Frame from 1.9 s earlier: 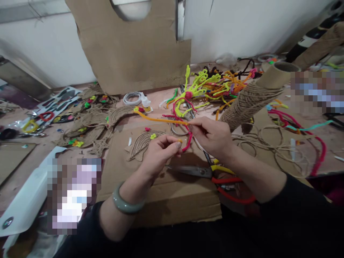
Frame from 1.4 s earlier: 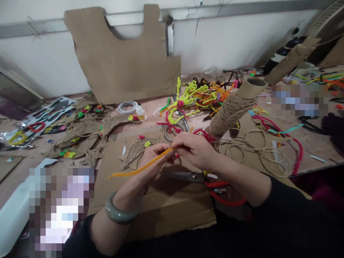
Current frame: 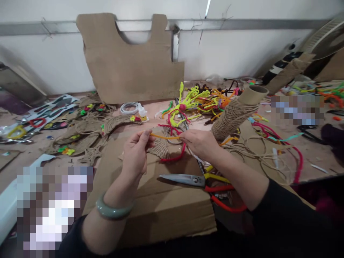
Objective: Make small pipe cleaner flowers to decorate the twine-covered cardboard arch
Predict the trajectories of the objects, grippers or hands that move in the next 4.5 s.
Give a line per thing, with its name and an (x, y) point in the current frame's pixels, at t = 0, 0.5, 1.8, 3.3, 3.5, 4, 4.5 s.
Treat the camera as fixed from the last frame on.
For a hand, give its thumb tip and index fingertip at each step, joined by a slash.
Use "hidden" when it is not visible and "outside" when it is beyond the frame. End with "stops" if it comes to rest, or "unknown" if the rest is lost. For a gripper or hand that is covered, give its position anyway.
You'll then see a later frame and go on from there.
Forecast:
orange pipe cleaner: (173, 138) (172, 137) (165, 212) (182, 237) (177, 207) (176, 154) (162, 130)
large scissors with red and yellow handles: (202, 181) (202, 181) (205, 175) (258, 186) (230, 174) (223, 161) (223, 161)
left hand: (150, 130)/(151, 132) (161, 135)/(160, 130) (175, 153)/(178, 156) (195, 165)/(196, 166) (171, 147)/(173, 148) (166, 140)/(164, 140) (134, 124)/(133, 130)
right hand: (182, 138)/(180, 140) (175, 141)/(176, 145) (218, 182)/(205, 167) (252, 198)/(251, 177) (242, 181)/(227, 164) (170, 148)/(170, 151) (174, 131)/(173, 134)

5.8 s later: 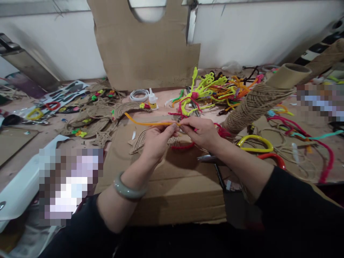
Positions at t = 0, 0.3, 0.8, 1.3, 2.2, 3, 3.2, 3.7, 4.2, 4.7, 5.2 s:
orange pipe cleaner: (167, 124) (171, 121) (174, 124) (172, 124) (173, 124) (180, 114) (185, 110) (173, 127) (186, 129) (190, 125) (178, 132)
left hand: (178, 124)/(177, 124) (169, 118)/(168, 122) (172, 120)/(170, 124) (178, 124)/(174, 128) (175, 129)/(178, 131) (181, 132)/(182, 134) (211, 173)/(203, 182) (170, 118)/(174, 120) (189, 135)/(191, 142) (181, 130)/(185, 136) (171, 118)/(169, 113)
right hand: (182, 127)/(176, 127) (183, 124)/(180, 124) (182, 128)/(177, 128) (180, 130)/(176, 125) (181, 128)/(182, 135) (187, 122)/(192, 128) (190, 115)/(194, 122) (179, 130)/(184, 136) (185, 122)/(183, 126) (190, 114)/(189, 120) (180, 136)/(182, 141)

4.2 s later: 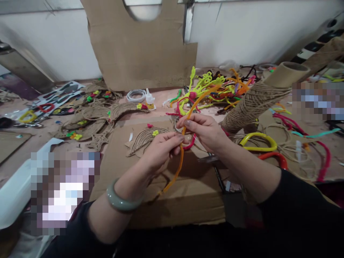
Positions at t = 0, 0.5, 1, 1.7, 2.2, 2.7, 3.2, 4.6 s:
orange pipe cleaner: (184, 130) (188, 125) (175, 133) (176, 129) (176, 132) (178, 135) (187, 155) (197, 164)
left hand: (186, 136)/(189, 143) (178, 131)/(183, 137) (167, 119)/(166, 114) (172, 125)/(174, 130) (175, 126)/(175, 133) (179, 136)/(177, 141) (177, 133)/(178, 135) (176, 132)/(175, 134)
right hand: (183, 123)/(180, 127) (187, 115)/(186, 120) (178, 137)/(180, 142) (179, 129)/(172, 124) (182, 128)/(178, 130) (182, 131)/(179, 133) (179, 130)/(176, 132) (177, 139)/(177, 143)

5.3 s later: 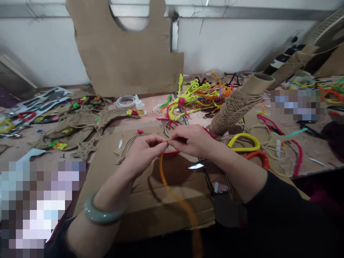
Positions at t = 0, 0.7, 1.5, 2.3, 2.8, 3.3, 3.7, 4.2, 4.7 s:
orange pipe cleaner: (171, 192) (160, 195) (149, 197) (183, 181) (147, 184) (146, 187) (139, 196) (130, 187) (139, 198)
left hand: (169, 143)/(169, 147) (166, 139)/(166, 143) (164, 142)/(166, 144) (165, 140)/(164, 140) (166, 139)/(166, 141) (167, 142)/(165, 143) (165, 140)/(164, 142) (170, 144)/(165, 150) (162, 145)/(166, 146)
right hand: (171, 142)/(171, 145) (168, 138)/(165, 136) (170, 139)/(172, 142) (166, 145)/(166, 146) (166, 138)/(168, 139) (168, 136)/(169, 140) (170, 138)/(166, 141) (174, 143)/(168, 146) (169, 143)/(171, 144)

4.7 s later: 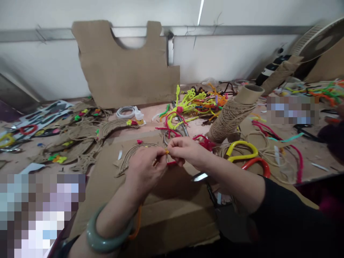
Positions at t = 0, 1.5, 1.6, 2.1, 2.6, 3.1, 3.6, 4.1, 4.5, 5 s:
orange pipe cleaner: (139, 214) (144, 196) (145, 192) (149, 198) (144, 191) (146, 190) (140, 194) (133, 205) (138, 202) (166, 153)
left hand: (162, 156)/(165, 157) (162, 147)/(162, 147) (162, 146)/(163, 147) (166, 153)/(166, 153) (164, 149)/(162, 152) (166, 149)/(163, 152) (168, 151)/(164, 153) (170, 153)/(165, 156) (171, 154)/(169, 156) (168, 156)/(169, 157)
right hand: (169, 153)/(170, 154) (161, 154)/(164, 155) (163, 150)/(167, 153) (166, 157)/(167, 157) (166, 150)/(167, 151) (167, 149)/(167, 151) (169, 152)/(166, 154) (170, 153)/(172, 154) (175, 152)/(166, 153) (172, 151)/(173, 153)

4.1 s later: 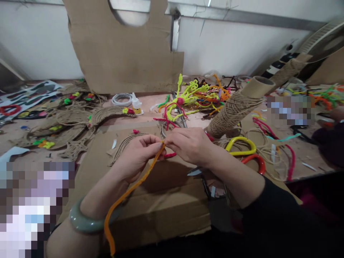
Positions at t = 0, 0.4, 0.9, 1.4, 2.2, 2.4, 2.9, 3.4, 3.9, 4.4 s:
orange pipe cleaner: (126, 195) (132, 192) (164, 144) (162, 139) (148, 174) (158, 140) (155, 181) (154, 183) (168, 187) (182, 180)
left hand: (169, 144)/(163, 147) (170, 145)/(168, 147) (166, 147)/(167, 148) (165, 143)/(164, 144) (166, 146)/(166, 147) (163, 144)/(165, 144) (162, 137)/(160, 138) (162, 137)/(161, 132) (165, 143)/(166, 137) (165, 142)/(166, 141)
right hand: (169, 144)/(170, 145) (174, 144)/(164, 143) (171, 143)/(171, 145) (165, 142)/(166, 143) (169, 141)/(167, 143) (169, 141)/(167, 144) (162, 143)/(165, 147) (162, 147)/(165, 148) (165, 149)/(167, 149) (167, 152)/(168, 150)

